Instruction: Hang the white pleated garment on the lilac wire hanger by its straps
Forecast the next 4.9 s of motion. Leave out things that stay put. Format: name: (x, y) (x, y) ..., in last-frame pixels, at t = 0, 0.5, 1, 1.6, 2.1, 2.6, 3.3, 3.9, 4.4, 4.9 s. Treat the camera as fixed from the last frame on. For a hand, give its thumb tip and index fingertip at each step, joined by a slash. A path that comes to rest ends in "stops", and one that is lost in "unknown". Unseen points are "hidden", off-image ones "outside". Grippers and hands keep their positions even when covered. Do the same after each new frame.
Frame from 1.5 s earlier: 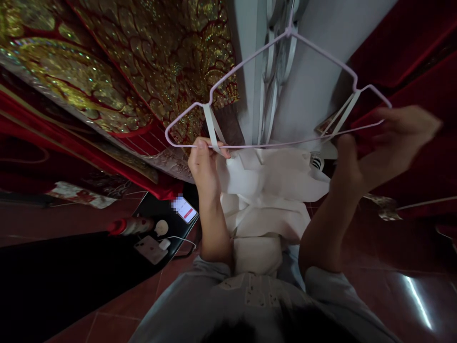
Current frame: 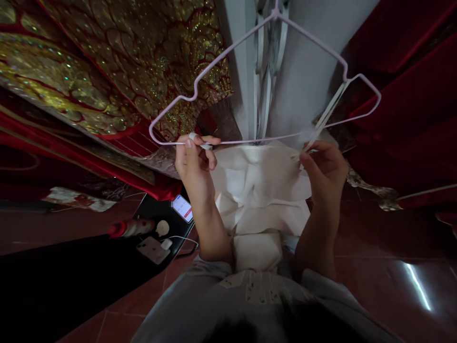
lilac wire hanger: (270, 86) (269, 86) (269, 86) (272, 86) (272, 87) (274, 87) (272, 85) (270, 87) (273, 86) (281, 88)
left hand: (189, 131)/(201, 149) (187, 132)/(199, 148) (184, 135)/(200, 149) (185, 133)/(200, 148) (199, 135)/(203, 145) (157, 135)/(154, 127) (188, 123)/(202, 132) (187, 123)/(204, 141) (193, 126)/(209, 143) (178, 140)/(203, 139)
right hand: (298, 154)/(304, 148) (293, 143)/(300, 148) (364, 121)/(390, 81) (413, 139)/(432, 116) (277, 151)/(290, 115) (275, 147)/(275, 143) (289, 136)/(272, 135) (323, 106)/(346, 85) (269, 155)/(266, 137) (270, 151)/(267, 139)

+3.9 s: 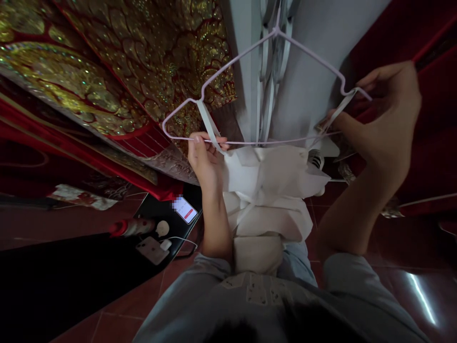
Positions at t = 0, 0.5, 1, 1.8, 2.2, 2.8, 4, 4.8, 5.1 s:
lilac wire hanger: (273, 93) (277, 93) (284, 95) (283, 91) (268, 91) (262, 96) (273, 93) stops
left hand: (193, 126)/(209, 143) (198, 129)/(213, 145) (186, 142)/(208, 141) (192, 138)/(194, 140) (204, 137)/(216, 136) (197, 131)/(212, 143) (172, 154)/(174, 142) (189, 108)/(193, 121) (178, 93)/(171, 105)
right hand: (324, 112)/(347, 94) (271, 159)/(269, 141) (272, 155)/(270, 143) (316, 144)/(328, 135) (310, 144)/(313, 146) (302, 141)/(302, 129) (298, 149)/(293, 143) (297, 153)/(296, 144) (293, 157)/(291, 143)

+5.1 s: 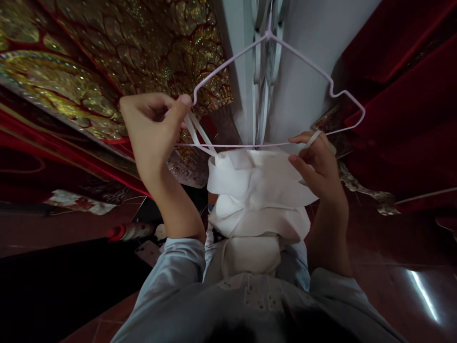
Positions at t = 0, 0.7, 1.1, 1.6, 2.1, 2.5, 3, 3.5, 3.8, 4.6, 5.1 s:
lilac wire hanger: (266, 96) (264, 96) (258, 94) (262, 96) (265, 96) stops
left hand: (173, 96)/(167, 109) (176, 108)/(161, 99) (187, 129)/(197, 138) (190, 130)/(199, 144) (196, 133)/(203, 146) (200, 135)/(206, 147) (206, 145)/(223, 158) (174, 145)/(194, 143) (197, 138)/(211, 151) stops
right hand: (288, 157)/(286, 144) (285, 157)/(284, 144) (333, 140)/(321, 125) (326, 118)/(326, 98) (356, 90)/(330, 98) (324, 121)/(311, 119) (262, 160)/(261, 144) (258, 163)/(258, 144) (300, 162)/(302, 152) (300, 150)/(306, 155) (382, 132)/(410, 93)

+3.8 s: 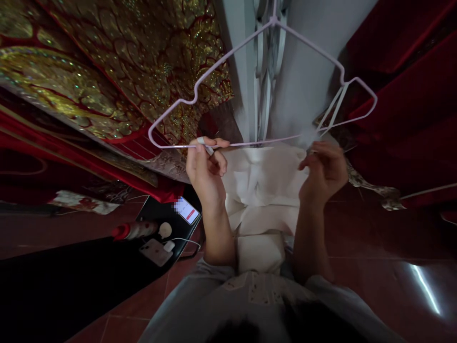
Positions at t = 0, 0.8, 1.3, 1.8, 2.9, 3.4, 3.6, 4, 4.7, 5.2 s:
lilac wire hanger: (268, 90) (267, 90) (271, 92) (271, 91) (281, 88) (273, 90) (274, 89) (270, 90) (275, 90) (270, 90)
left hand: (199, 135)/(214, 148) (200, 135)/(213, 150) (198, 132)/(211, 150) (209, 138)/(211, 141) (192, 132)/(201, 141) (187, 129)/(198, 145) (189, 128)/(201, 146) (197, 136)/(208, 145) (173, 138)/(182, 131) (191, 132)/(208, 150)
right hand: (304, 158)/(306, 148) (304, 146)/(310, 151) (392, 125)/(423, 83) (280, 154)/(283, 134) (300, 145)/(288, 134) (349, 112)/(360, 94) (338, 96)/(351, 75) (269, 158)/(269, 138) (273, 159)/(272, 138) (318, 135)/(311, 147)

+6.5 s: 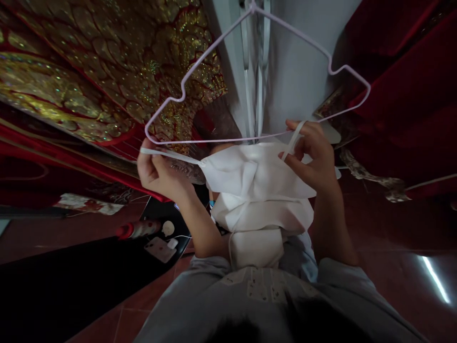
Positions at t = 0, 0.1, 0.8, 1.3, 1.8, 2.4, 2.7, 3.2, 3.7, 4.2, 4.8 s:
lilac wire hanger: (256, 82) (256, 82) (245, 81) (266, 78) (265, 81) (260, 83) (261, 83) (250, 80) (248, 80) (255, 78) (267, 83)
white pleated strappy garment: (257, 195) (257, 195) (258, 195) (267, 190) (265, 192) (255, 194) (255, 193) (257, 193) (257, 193) (262, 192) (255, 196)
left hand: (155, 149)/(159, 143) (149, 144)/(155, 140) (187, 130)/(195, 136) (199, 129)/(213, 143) (202, 129)/(215, 142) (162, 132)/(177, 137) (144, 139)/(144, 127) (192, 131)/(204, 142) (187, 128)/(201, 146) (193, 130)/(208, 145) (178, 149)/(176, 144)
right hand: (277, 157)/(284, 125) (277, 157)/(283, 126) (266, 160)/(271, 134) (354, 102)/(379, 77) (297, 111)/(306, 77) (262, 149)/(259, 135) (264, 153)/(260, 139) (302, 146)/(315, 131) (295, 150)/(297, 143) (385, 127)/(391, 104) (276, 142)/(276, 141)

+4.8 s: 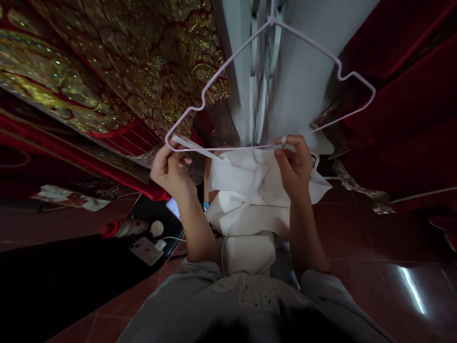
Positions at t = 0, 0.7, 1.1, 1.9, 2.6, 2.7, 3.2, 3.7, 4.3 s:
lilac wire hanger: (271, 91) (269, 89) (269, 93) (270, 91) (273, 87) (268, 88) (266, 90) (266, 90) (261, 87)
white pleated strappy garment: (252, 200) (249, 201) (250, 203) (254, 203) (260, 196) (261, 197) (254, 200) stops
left hand: (176, 147)/(175, 143) (168, 156)/(136, 138) (186, 109)/(146, 84) (207, 136)/(209, 137) (201, 131)/(206, 140) (201, 131)/(205, 140) (211, 132)/(211, 142) (189, 144)/(201, 136) (198, 132)/(203, 133)
right hand: (276, 149)/(276, 147) (271, 151)/(271, 149) (272, 152)/(273, 152) (270, 154)/(268, 153) (329, 116)/(348, 84) (313, 119)/(336, 86) (253, 173)/(254, 147) (256, 163)/(256, 143) (261, 166)/(266, 145)

